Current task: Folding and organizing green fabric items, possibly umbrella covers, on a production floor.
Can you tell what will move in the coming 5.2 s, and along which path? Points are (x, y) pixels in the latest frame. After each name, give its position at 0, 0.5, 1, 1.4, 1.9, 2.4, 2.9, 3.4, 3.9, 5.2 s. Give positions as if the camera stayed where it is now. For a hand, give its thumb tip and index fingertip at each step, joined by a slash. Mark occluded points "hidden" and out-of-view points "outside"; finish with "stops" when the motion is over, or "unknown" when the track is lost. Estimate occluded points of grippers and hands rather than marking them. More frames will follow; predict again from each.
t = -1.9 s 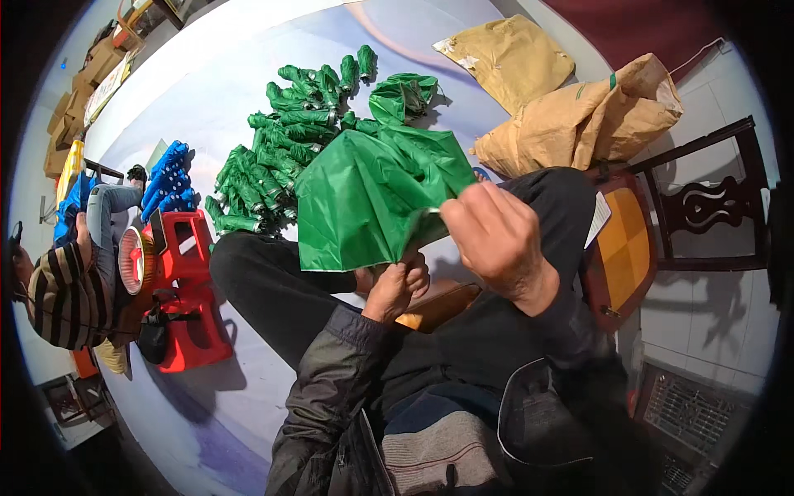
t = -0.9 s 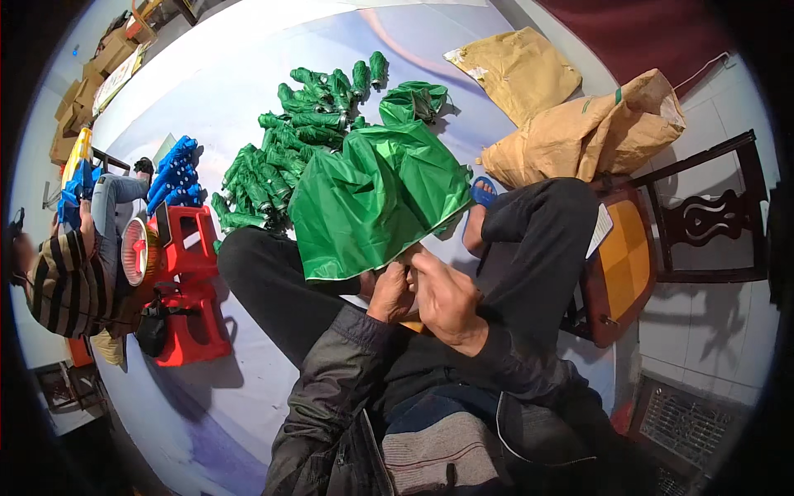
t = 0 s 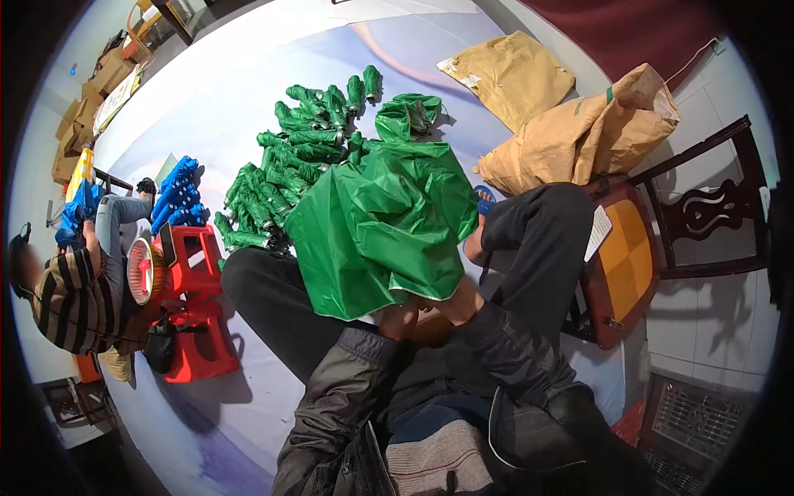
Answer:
green folding umbrella: (382, 226) (387, 224) (390, 231) (393, 230) (397, 230) (390, 228) (408, 227) (410, 225) (410, 212) (389, 207)
left hand: (412, 284)/(410, 268) (414, 281)/(421, 273) (425, 287)/(428, 276) (430, 294)/(432, 280) (424, 298)/(420, 279) (429, 297)/(425, 271) (427, 285)/(406, 254) (412, 284)/(395, 268) (410, 263)/(421, 303) (386, 253)/(416, 274)
right hand: (398, 277)/(394, 242) (412, 277)/(412, 243) (413, 296)/(408, 269) (413, 297)/(404, 269) unknown

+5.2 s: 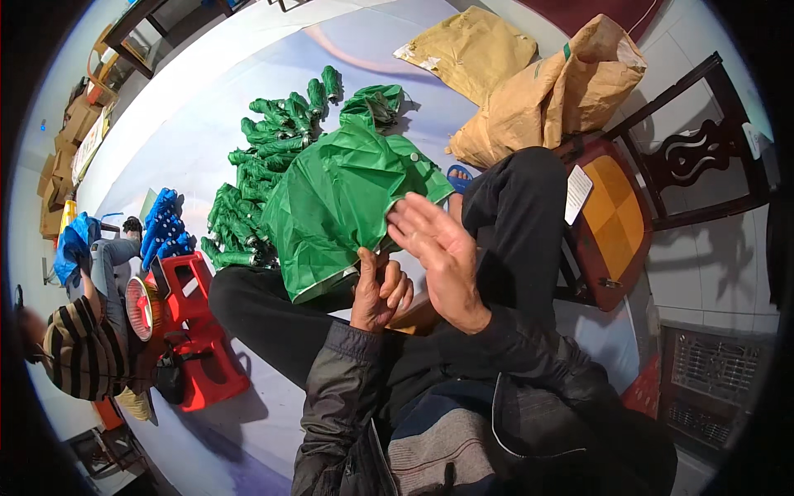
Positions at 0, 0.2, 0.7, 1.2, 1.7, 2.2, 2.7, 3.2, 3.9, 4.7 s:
green folding umbrella: (350, 205) (349, 208) (356, 208) (370, 207) (388, 205) (363, 203) (399, 213) (416, 205) (409, 236) (346, 224)
left hand: (357, 250)/(391, 266) (357, 248)/(391, 271) (378, 251)/(405, 279) (388, 246)/(414, 261) (404, 268)/(410, 302) (390, 250)/(398, 276) (413, 270)/(435, 285) (372, 282)/(370, 249) (408, 243)/(371, 215) (321, 234)/(334, 218)
right hand: (417, 229)/(410, 200) (419, 222)/(406, 203) (387, 230)/(378, 191) (350, 270)/(349, 251) (331, 298)/(331, 276) (441, 262)/(436, 260) (429, 284)/(420, 268) (428, 255)/(416, 239) (453, 238)/(426, 227) (407, 286)/(410, 255)

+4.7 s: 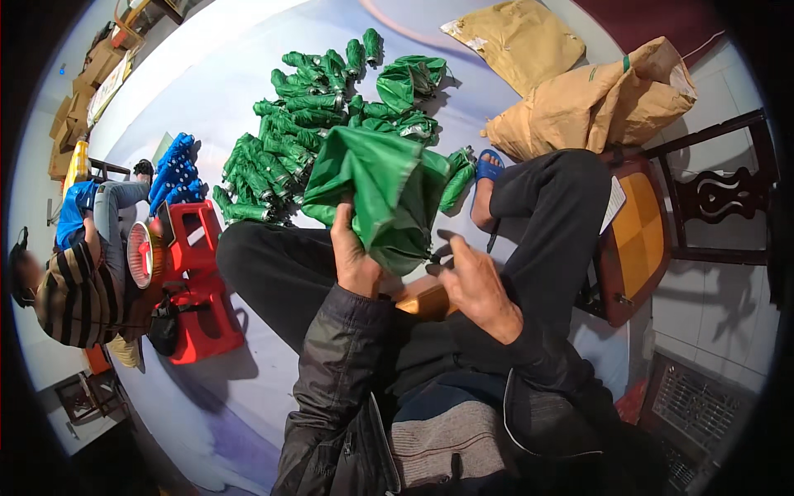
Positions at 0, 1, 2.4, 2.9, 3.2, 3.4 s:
green folding umbrella: (378, 192) (373, 194) (370, 171) stops
left hand: (351, 200)/(366, 184) (342, 205)/(358, 187) (318, 181)/(350, 165) (311, 173)/(347, 157) (321, 173)/(352, 160) (322, 174)/(356, 159)
right hand: (435, 269)/(442, 236) (427, 245)/(430, 231) (386, 236)/(390, 222) (388, 231)/(381, 206) (386, 228)/(374, 205) (393, 232)/(385, 219)

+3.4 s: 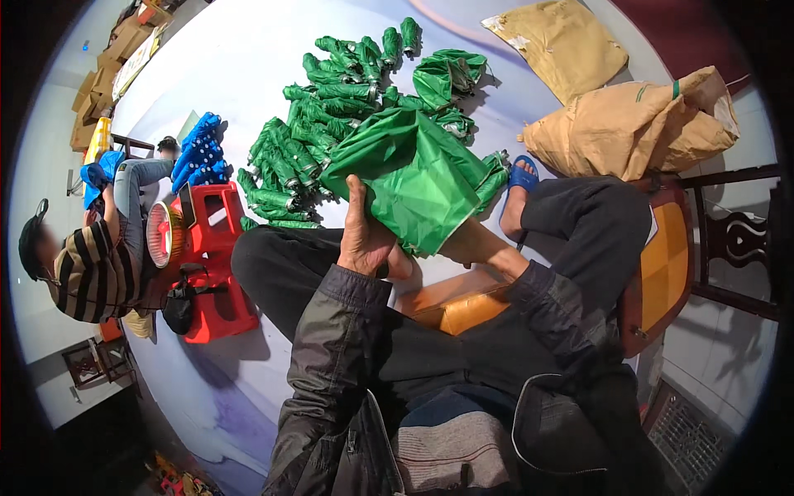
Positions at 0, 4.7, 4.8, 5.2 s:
green folding umbrella: (404, 177) (375, 200) (384, 197) (365, 182)
right hand: (419, 241)/(412, 225) (463, 186)/(460, 179) (470, 189)/(467, 178) (424, 229)/(433, 205)

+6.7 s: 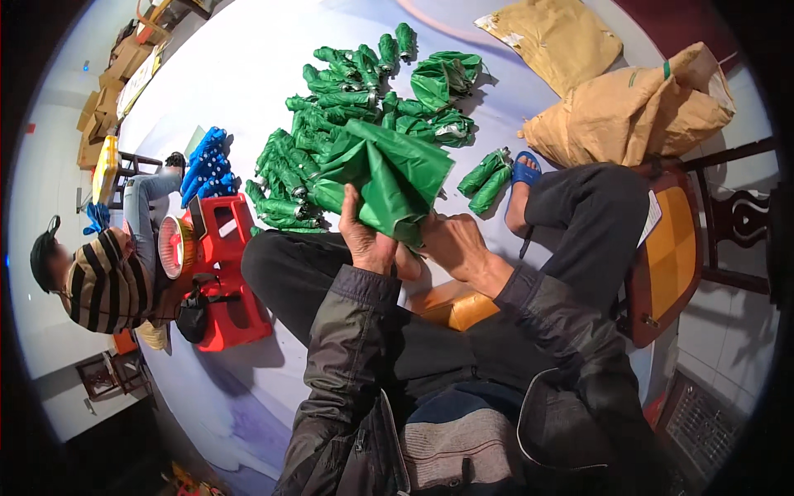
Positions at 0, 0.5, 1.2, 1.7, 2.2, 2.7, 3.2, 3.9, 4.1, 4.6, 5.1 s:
green folding umbrella: (382, 177) (405, 184) (391, 216) (391, 200) (396, 207) (395, 218) (386, 229) (394, 219) (391, 217) (393, 221) (408, 222)
left hand: (348, 185)/(364, 167) (367, 195)/(383, 175) (357, 219)/(396, 178) (369, 184)/(384, 171) (367, 189)/(380, 176) (359, 189)/(392, 177) (350, 193)/(381, 185) (369, 185)/(383, 188) (375, 190)/(388, 192) (382, 185)/(397, 192) (407, 188)/(413, 191)
right hand: (423, 235)/(431, 226) (431, 246)/(430, 225) (430, 257)/(427, 271) (417, 245)/(433, 226) (425, 254)/(435, 236) (426, 250)/(440, 266) (434, 251)/(435, 289) (428, 253)/(440, 219) (423, 259)/(431, 251) (422, 240)/(427, 211) (436, 226)/(433, 216)

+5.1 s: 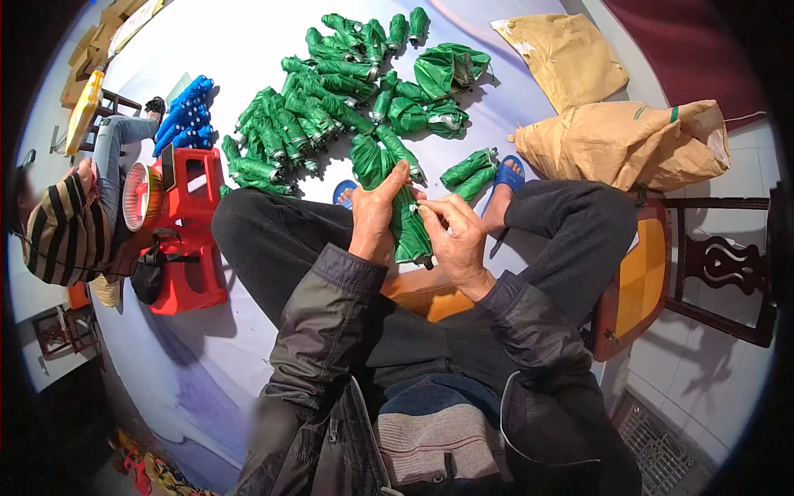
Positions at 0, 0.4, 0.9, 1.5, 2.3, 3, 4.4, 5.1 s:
green folding umbrella: (397, 202) (395, 203) (395, 203) (393, 203) (389, 189) (376, 208) stops
left hand: (404, 166)/(408, 171) (403, 167)/(406, 173) (403, 167)/(406, 173) (407, 169)/(405, 178) (392, 158)/(400, 163) (358, 158)/(361, 170) (345, 149)/(347, 169) (355, 153)/(358, 170)
right hand: (425, 211)/(425, 200) (423, 213)/(422, 205) (420, 216)/(420, 210) (418, 217)/(419, 220) (401, 234)/(420, 200) (395, 252)/(401, 239) (405, 247)/(408, 203) (411, 225)/(418, 215)

